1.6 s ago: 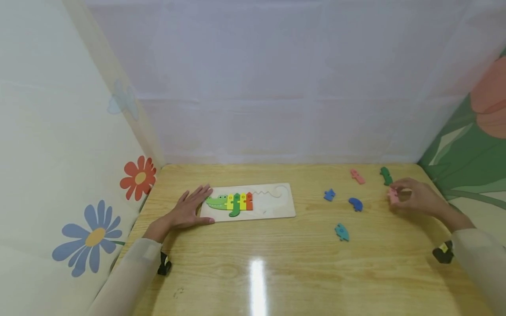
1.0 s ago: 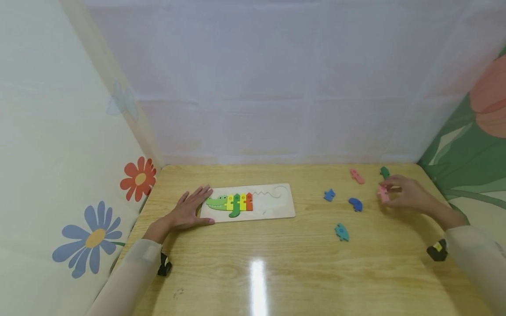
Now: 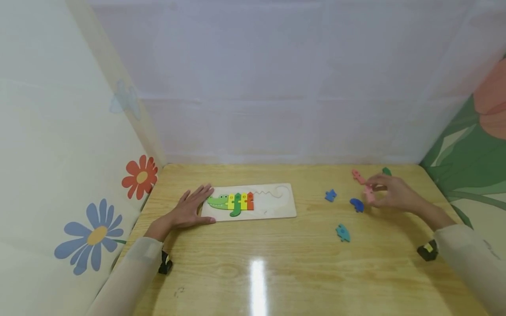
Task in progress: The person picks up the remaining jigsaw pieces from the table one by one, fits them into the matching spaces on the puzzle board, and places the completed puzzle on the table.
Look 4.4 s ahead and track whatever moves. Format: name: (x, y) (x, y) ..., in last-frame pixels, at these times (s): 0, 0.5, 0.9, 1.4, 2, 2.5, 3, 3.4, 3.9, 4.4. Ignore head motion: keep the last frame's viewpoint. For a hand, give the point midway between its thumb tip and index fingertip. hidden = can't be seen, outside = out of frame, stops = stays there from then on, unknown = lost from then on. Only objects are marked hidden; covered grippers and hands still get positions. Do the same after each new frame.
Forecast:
light pink puzzle piece: (369, 194) (360, 197) (353, 198) (345, 197) (334, 196) (325, 195) (317, 195) (311, 195) (302, 196) (294, 196)
right hand: (358, 195) (349, 195) (342, 198) (335, 197) (324, 195) (316, 195) (306, 194) (301, 195) (291, 197) (283, 196)

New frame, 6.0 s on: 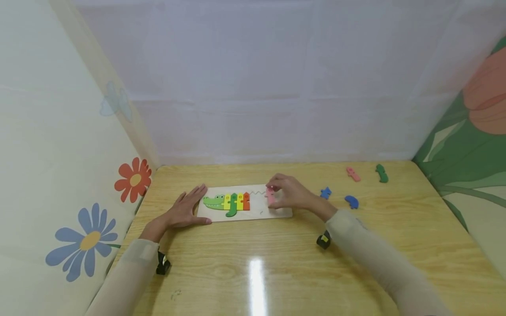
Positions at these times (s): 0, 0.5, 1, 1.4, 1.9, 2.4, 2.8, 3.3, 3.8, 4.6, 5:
light pink puzzle piece: (270, 196) (265, 196) (260, 199) (258, 199) (254, 201) stops
right hand: (259, 197) (254, 198) (249, 200) (246, 200) (242, 202) (241, 202) (240, 202) (240, 202) (240, 203) (247, 201) (251, 200)

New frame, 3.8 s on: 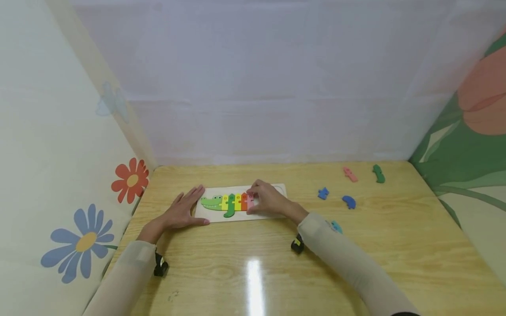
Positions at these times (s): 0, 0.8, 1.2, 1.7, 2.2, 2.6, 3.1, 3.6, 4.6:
right hand: (238, 203) (245, 201) (249, 200) (258, 197) (269, 193) (280, 189) (290, 185) (301, 182) (324, 175)

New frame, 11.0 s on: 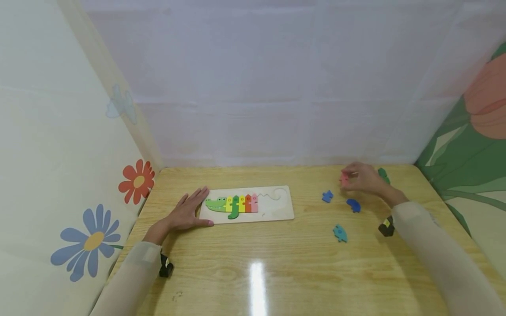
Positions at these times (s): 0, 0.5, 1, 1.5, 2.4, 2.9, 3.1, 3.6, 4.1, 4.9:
darker pink puzzle piece: (345, 179) (341, 180) (335, 180) (330, 181) (316, 183) (308, 185) (304, 188) (296, 190) (288, 193) (278, 197)
right hand: (333, 180) (329, 181) (324, 179) (318, 181) (305, 184) (297, 187) (293, 189) (285, 192) (276, 194) (266, 199)

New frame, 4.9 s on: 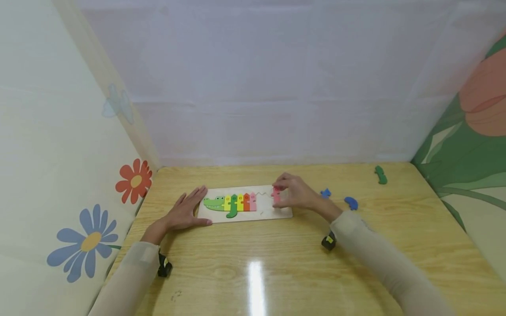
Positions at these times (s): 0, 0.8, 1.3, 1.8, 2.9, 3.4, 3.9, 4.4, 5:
darker pink puzzle piece: (277, 196) (267, 197) (265, 198) (261, 200) stops
right hand: (264, 197) (255, 198) (252, 199) (249, 202) stops

